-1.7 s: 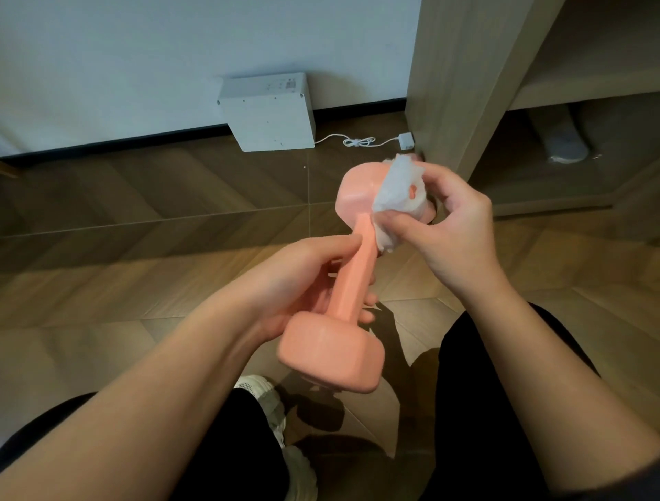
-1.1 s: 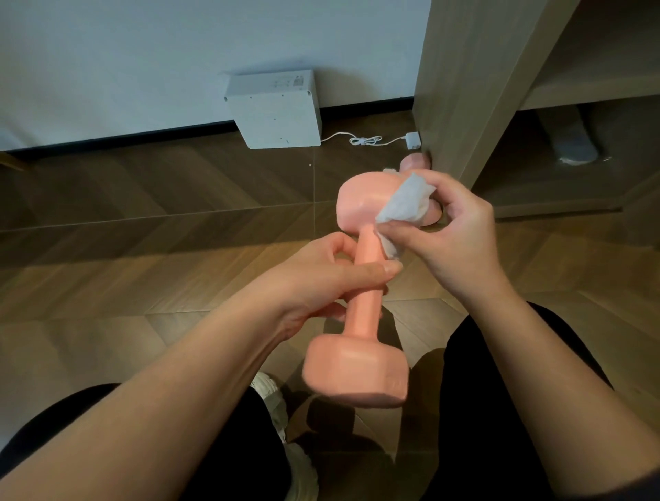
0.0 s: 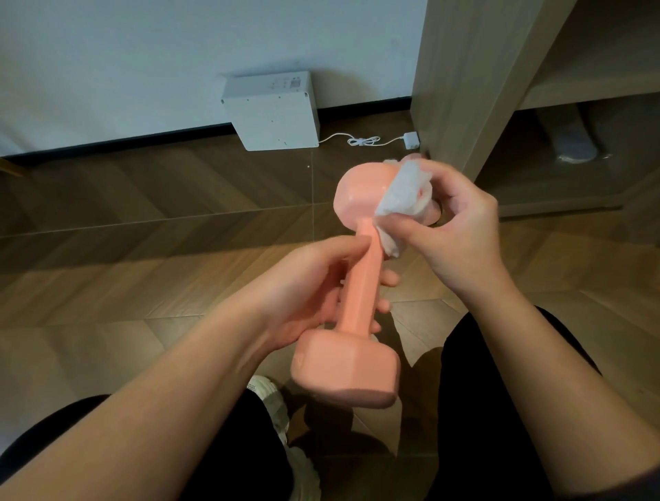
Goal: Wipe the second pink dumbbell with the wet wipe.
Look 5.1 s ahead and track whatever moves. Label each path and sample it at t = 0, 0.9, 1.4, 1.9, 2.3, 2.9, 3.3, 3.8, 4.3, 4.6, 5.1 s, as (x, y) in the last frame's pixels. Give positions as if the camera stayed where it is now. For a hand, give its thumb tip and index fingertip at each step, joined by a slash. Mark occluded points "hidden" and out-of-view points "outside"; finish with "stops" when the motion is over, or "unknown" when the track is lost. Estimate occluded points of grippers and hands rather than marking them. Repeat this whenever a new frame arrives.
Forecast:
pink dumbbell: (361, 281) (353, 278) (366, 287) (370, 290) (366, 291) (360, 286) (345, 296) (347, 289) (344, 292) (314, 262) (258, 238)
white wet wipe: (404, 198) (402, 201) (403, 210) (399, 209) (404, 213) (396, 214) (376, 220) (382, 219) (367, 213) (351, 212) (351, 233)
left hand: (377, 242)/(398, 256) (373, 249)/(389, 260) (390, 266)/(372, 263) (366, 259)/(395, 266) (391, 262)/(393, 275) (375, 259)/(384, 268) (379, 276)/(370, 270) (358, 258)/(368, 267) (362, 265)/(360, 270) (340, 240)/(344, 238) (289, 186)/(280, 203)
right hand: (378, 213)/(399, 165) (376, 215)/(395, 166) (373, 222)/(395, 171) (372, 223)/(386, 175) (371, 224)/(390, 177) (369, 222)/(385, 178) (352, 233)/(365, 184) (358, 231)/(375, 179) (364, 210)/(371, 177) (366, 211)/(367, 182) (381, 202)/(375, 197)

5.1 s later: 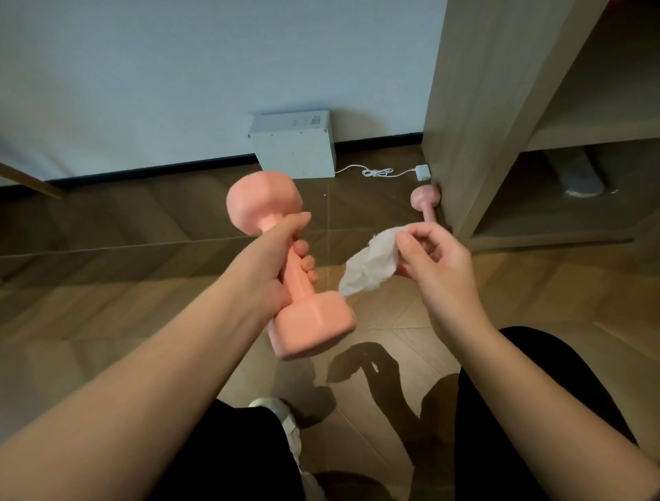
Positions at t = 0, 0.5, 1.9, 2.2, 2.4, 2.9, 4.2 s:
pink dumbbell: (289, 264) (287, 246) hidden (323, 304) (339, 311) (315, 295) (319, 317)
white wet wipe: (371, 262) (338, 251) (412, 256) (405, 265) (391, 268) (371, 279) (361, 229)
left hand: (318, 220)/(310, 234) (285, 213)/(285, 220) unknown
right hand: (399, 235)/(394, 231) (304, 310)/(335, 246) (415, 234)/(420, 235) (418, 234)/(428, 246) (387, 247)/(405, 253) (379, 287)/(377, 285) (387, 247)/(360, 235)

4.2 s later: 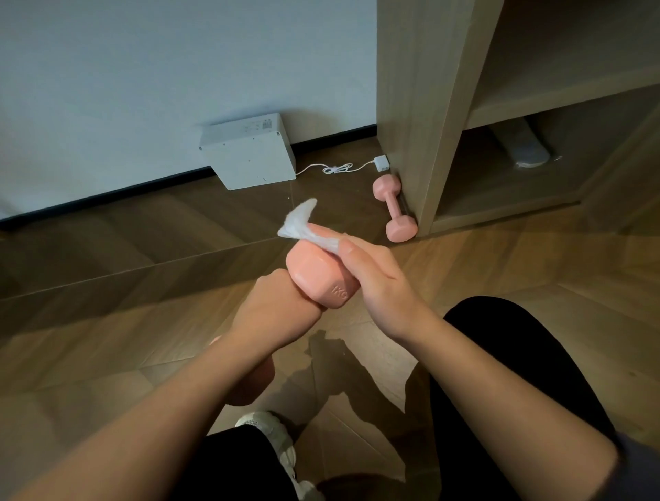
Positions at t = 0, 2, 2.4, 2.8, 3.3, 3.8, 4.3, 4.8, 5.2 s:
pink dumbbell: (284, 322) (286, 313) (293, 322) (301, 324) (307, 317) (320, 318) (322, 318) (324, 315) (321, 323)
white wet wipe: (306, 226) (338, 227) (312, 225) (324, 222) (337, 219) (326, 219) (333, 226) (327, 220) (322, 228)
left hand: (321, 293)/(315, 295) (327, 289)/(334, 268) (354, 287)/(329, 295) (331, 299)/(331, 293) (333, 276)/(335, 281) (332, 267)/(343, 287) (332, 271)/(344, 288) (336, 265)/(341, 280) (335, 273)/(332, 288)
right hand: (335, 240)/(307, 232) (362, 243)/(334, 227) (350, 236)/(319, 231) unknown

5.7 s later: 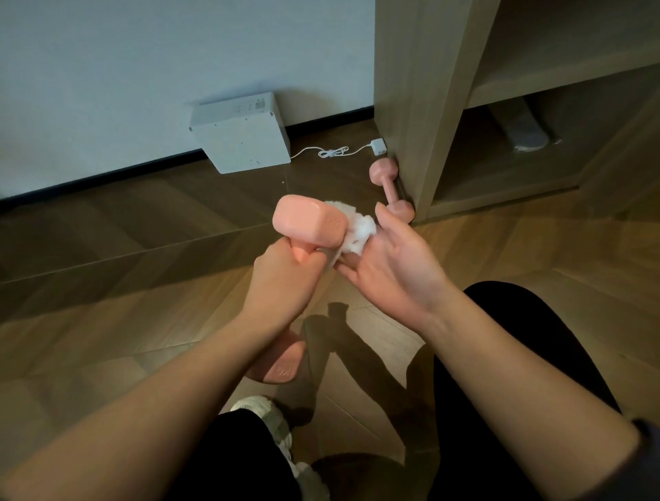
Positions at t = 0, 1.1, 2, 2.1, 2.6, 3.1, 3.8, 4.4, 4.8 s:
pink dumbbell: (293, 289) (306, 295) (270, 294) (278, 297) (282, 300) (281, 304) (289, 302) (292, 328) (278, 311)
white wet wipe: (354, 228) (380, 239) (314, 228) (310, 243) (315, 247) (362, 272) (351, 275) (331, 249) (344, 282)
left hand: (321, 249)/(319, 257) (348, 266)/(337, 276) (306, 282)/(300, 280) (312, 287)/(306, 282) (316, 293)/(311, 287) (313, 296)/(310, 294) (325, 293)/(316, 292) (337, 311)/(332, 310) (324, 301)/(316, 305)
right hand: (370, 209)/(328, 211) (387, 216)/(355, 220) (344, 239)/(321, 237) (342, 238)/(322, 249) (345, 235)/(322, 239) (365, 262)/(345, 249) (345, 262)/(332, 274) (339, 259)/(319, 232) (338, 315)/(322, 243)

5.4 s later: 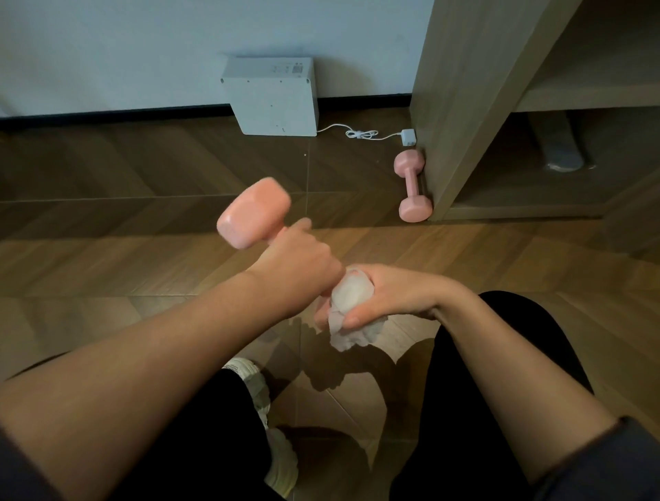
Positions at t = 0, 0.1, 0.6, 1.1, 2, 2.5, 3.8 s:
pink dumbbell: (299, 260) (306, 255) (337, 180) (277, 222) (289, 219) (296, 213) (262, 205)
white wet wipe: (353, 307) (350, 309) (344, 259) (319, 286) (323, 259) (328, 250) (318, 252)
left hand: (329, 273)/(320, 276) (327, 270)/(322, 273) (298, 187)/(292, 167) (308, 167)/(292, 185) (321, 172)/(294, 190) (326, 170)/(300, 182) (282, 153)/(271, 169)
right hand: (338, 325)/(326, 294) (342, 326)/(323, 299) (329, 266)/(323, 238) (303, 290)/(308, 240) (311, 252)/(286, 260) (320, 244)/(296, 251) (331, 265)/(301, 233)

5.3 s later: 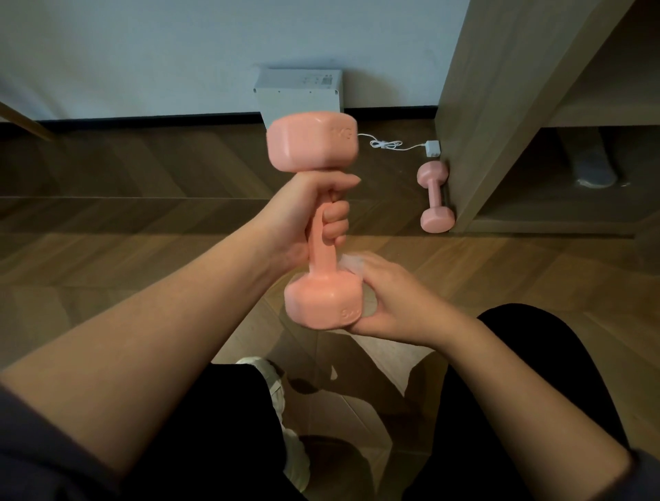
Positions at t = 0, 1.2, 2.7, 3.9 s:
pink dumbbell: (321, 225) (312, 215) (318, 209) (339, 208)
left hand: (359, 187)/(330, 198) (345, 174)/(326, 190) (363, 173)/(348, 182) (379, 186)/(364, 186)
right hand: (328, 317)/(324, 278) (324, 306)/(333, 262) (332, 297)/(349, 267) (339, 296)/(348, 246)

